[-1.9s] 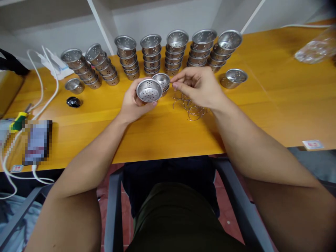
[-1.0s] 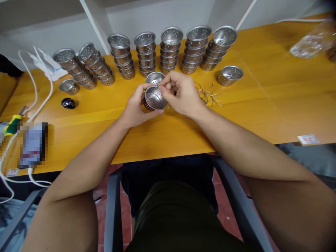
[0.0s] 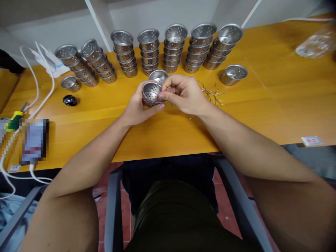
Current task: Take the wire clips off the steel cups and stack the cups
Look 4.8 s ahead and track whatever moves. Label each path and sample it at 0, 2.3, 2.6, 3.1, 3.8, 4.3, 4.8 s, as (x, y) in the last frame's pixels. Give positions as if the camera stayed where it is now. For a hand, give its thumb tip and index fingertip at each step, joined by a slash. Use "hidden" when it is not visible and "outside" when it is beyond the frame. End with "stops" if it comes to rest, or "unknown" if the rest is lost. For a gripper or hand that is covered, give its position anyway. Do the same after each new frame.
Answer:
perforated steel cup: (152, 94) (240, 68) stops
perforated steel cup: (159, 76) (153, 85) (149, 88) (146, 84) (146, 85) (149, 89) (152, 93)
curved wire clip: hidden hidden hidden hidden (184, 86) (175, 71) (163, 75)
left hand: (160, 113)/(157, 83) (156, 101)/(148, 92) (154, 97)/(142, 93) (155, 96)/(138, 72) (157, 96)/(141, 74) (161, 103)/(147, 77) (159, 112)/(152, 82)
right hand: (154, 100)/(162, 95) (238, 76)/(241, 73) (238, 78)/(238, 74) (200, 91)/(195, 89) (192, 88)/(185, 87) (175, 67)/(177, 61) (160, 71)/(164, 67)

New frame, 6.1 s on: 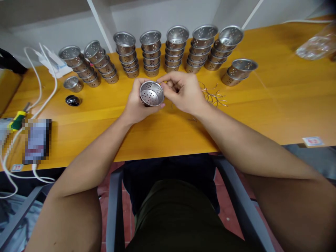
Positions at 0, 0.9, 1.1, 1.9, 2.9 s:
curved wire clip: (159, 85) (159, 87) (159, 89) (156, 93) (156, 89)
right hand: (152, 88)/(156, 87) (153, 85)/(156, 86) (153, 86)/(157, 86) (155, 104)/(160, 95) (157, 91)/(158, 88)

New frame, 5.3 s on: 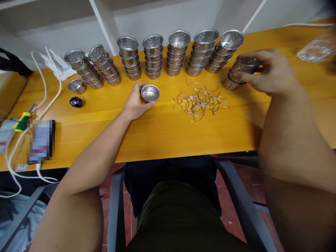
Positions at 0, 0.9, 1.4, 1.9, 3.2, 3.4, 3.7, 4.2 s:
perforated steel cup: (246, 67) (252, 63) stops
perforated steel cup: (150, 94) (152, 92) (152, 93) (152, 91) (155, 94) (155, 94) (156, 95) (158, 96)
curved wire clip: hidden hidden hidden (193, 87) (163, 85) (162, 85) (162, 86) (163, 90)
left hand: (153, 105)/(145, 84) (159, 104)/(149, 83) (160, 105)/(151, 83) (162, 103)/(152, 79) (158, 111)/(154, 85) (157, 111)/(155, 85) (160, 112)/(156, 86) (163, 113)/(159, 88)
right hand: (233, 80)/(237, 59) (197, 96)/(197, 101) (199, 97)/(197, 99) (203, 91)/(199, 93) (159, 89)/(161, 86) (158, 88)/(161, 87) (158, 88)/(160, 88) (156, 91)/(160, 89)

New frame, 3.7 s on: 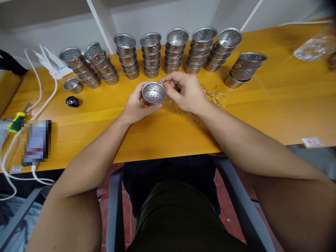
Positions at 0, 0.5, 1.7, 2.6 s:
curved wire clip: (160, 85) (161, 88) (156, 98) (158, 90)
right hand: (156, 87)/(158, 86) (154, 89)/(158, 88) (153, 108)/(160, 100) (157, 97)/(156, 91)

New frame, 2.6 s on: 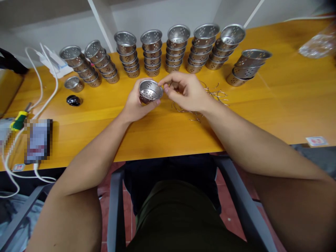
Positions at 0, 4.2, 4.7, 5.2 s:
perforated steel cup: (150, 92) (271, 50) stops
small perforated steel cup: (74, 84) (71, 82) (86, 86) (103, 89)
left hand: (159, 106)/(153, 81) (101, 85)/(86, 91) unknown
right hand: (157, 95)/(157, 90) (206, 69)/(211, 72) (188, 97)/(184, 98) (189, 96)/(188, 97)

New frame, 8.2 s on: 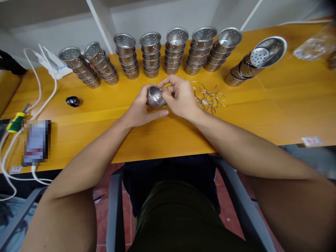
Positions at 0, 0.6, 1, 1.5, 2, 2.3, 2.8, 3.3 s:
small perforated steel cup: (156, 97) (148, 96) (148, 96) (147, 93) (147, 95) (148, 95) (147, 94) (146, 91)
curved wire clip: (159, 93) (153, 95) (153, 97) (152, 94) (152, 98) (152, 98) (152, 97) (151, 93)
left hand: (166, 117)/(159, 88) (158, 111)/(152, 90) (158, 109)/(152, 91) (156, 107)/(149, 87) (157, 112)/(151, 90) (157, 111)/(152, 90) (157, 110)/(151, 89) (157, 105)/(150, 84)
right hand: (153, 92)/(156, 90) (154, 102)/(158, 99) (152, 105)/(158, 100) (152, 100)/(155, 94) (155, 106)/(156, 102) (154, 105)/(156, 102) (154, 106)/(156, 103) (154, 103)/(156, 93)

